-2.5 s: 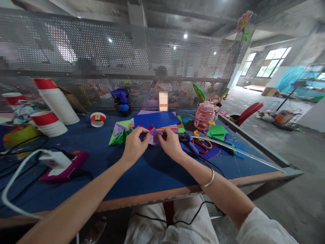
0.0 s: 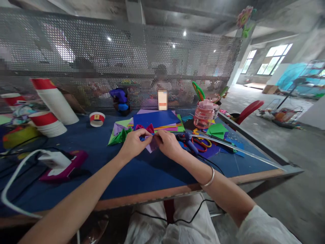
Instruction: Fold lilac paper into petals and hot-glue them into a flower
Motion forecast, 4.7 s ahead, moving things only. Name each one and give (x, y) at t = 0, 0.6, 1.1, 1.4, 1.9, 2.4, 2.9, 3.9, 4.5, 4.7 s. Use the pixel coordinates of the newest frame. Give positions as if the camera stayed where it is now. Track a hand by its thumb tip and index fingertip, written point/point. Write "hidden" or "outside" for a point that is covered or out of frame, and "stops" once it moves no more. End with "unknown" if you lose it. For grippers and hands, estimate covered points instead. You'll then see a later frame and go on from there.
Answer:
folded lilac paper: (152, 144) (153, 145) (150, 139) (148, 136) (152, 141) (149, 139) (152, 141) (150, 139) stops
left hand: (151, 137)/(152, 138) (153, 138)/(153, 142) (149, 133)/(149, 134) (148, 131)/(147, 132) (156, 136)/(156, 129) (151, 135)/(151, 139) (155, 137)/(156, 135) (153, 136)/(153, 135) stops
right hand: (156, 137)/(155, 140) (156, 139)/(156, 140) (157, 132)/(154, 132) (155, 134)/(154, 135) (158, 138)/(152, 135) (155, 138)/(154, 134) (156, 136)/(154, 136) (160, 131)/(156, 129) (189, 145)/(191, 142) (181, 144)/(187, 145)

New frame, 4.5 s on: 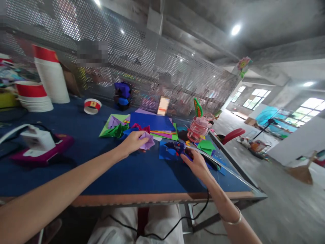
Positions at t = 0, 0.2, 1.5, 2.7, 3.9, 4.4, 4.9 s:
blue hot glue gun: (180, 148) (180, 148) (167, 151) (167, 150) (167, 151) (168, 152) (178, 145)
left hand: (152, 140)/(152, 139) (150, 139)/(151, 140) (148, 142)/(146, 147) (149, 142)/(146, 146) (149, 143)/(147, 148) (149, 143)/(145, 147) (147, 139)/(145, 143)
right hand: (182, 154)/(184, 153) (174, 153)/(179, 154) (166, 155)/(169, 157) (166, 155)/(172, 158) (166, 155)/(171, 158) (166, 156)/(172, 159) (173, 149)/(174, 151)

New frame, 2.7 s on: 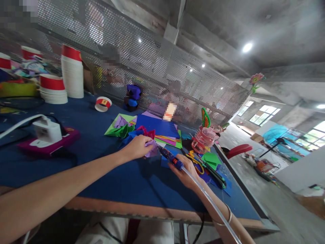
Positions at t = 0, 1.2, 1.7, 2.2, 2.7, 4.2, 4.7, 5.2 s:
blue hot glue gun: (172, 159) (172, 159) (172, 160) (184, 155) (181, 154) (187, 155) stops
left hand: (153, 147)/(149, 151) (154, 148)/(151, 153) (154, 147)/(149, 152) (152, 143)/(150, 147) (153, 143)/(150, 148) (160, 144)/(159, 146) stops
right hand: (170, 163)/(175, 168) (170, 164)/(174, 167) (170, 164)/(175, 168) (178, 158)/(178, 159) (176, 157)/(176, 156) (163, 151)/(161, 144) (163, 151)/(157, 148) (163, 152)/(155, 147)

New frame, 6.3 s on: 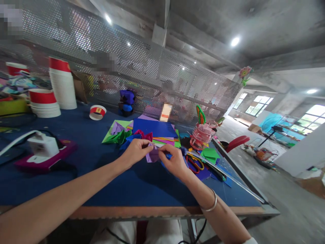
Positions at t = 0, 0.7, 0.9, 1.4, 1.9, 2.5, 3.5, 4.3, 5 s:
folded lilac paper: (153, 154) (154, 156) (154, 158) (154, 158) (153, 157) (154, 155) (157, 152) (158, 153) (158, 150)
left hand: (156, 147)/(155, 151) (157, 148)/(159, 151) (157, 149)/(159, 152) (158, 153)/(159, 153) (155, 152)/(158, 152) (155, 150)/(158, 150) (156, 146)/(156, 145) (158, 148)/(159, 150) (159, 149)/(159, 144)
right hand: (160, 152)/(158, 154) (158, 152)/(161, 161) (160, 153)/(161, 160) (161, 154)/(160, 159) (161, 154)/(157, 158) (159, 152)/(158, 156) (158, 152)/(160, 152) (162, 153)/(162, 153) (163, 151)/(159, 149)

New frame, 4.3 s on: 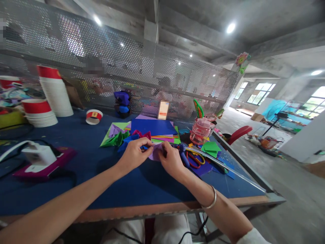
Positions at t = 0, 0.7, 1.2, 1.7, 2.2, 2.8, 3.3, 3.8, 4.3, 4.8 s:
folded lilac paper: (155, 152) (156, 149) (153, 153) (153, 154) (151, 151) (150, 150) (149, 151) (150, 154) stops
blue hot glue gun: (182, 150) (182, 150) (182, 150) (182, 150) (182, 150) (180, 150) (178, 148) (171, 156) stops
right hand: (160, 151)/(160, 152) (161, 149)/(157, 147) (159, 150)/(156, 148) (161, 147)/(158, 151) (162, 155)/(158, 152) (177, 157)/(181, 157) (173, 153)/(176, 155) (169, 160)/(175, 163) stops

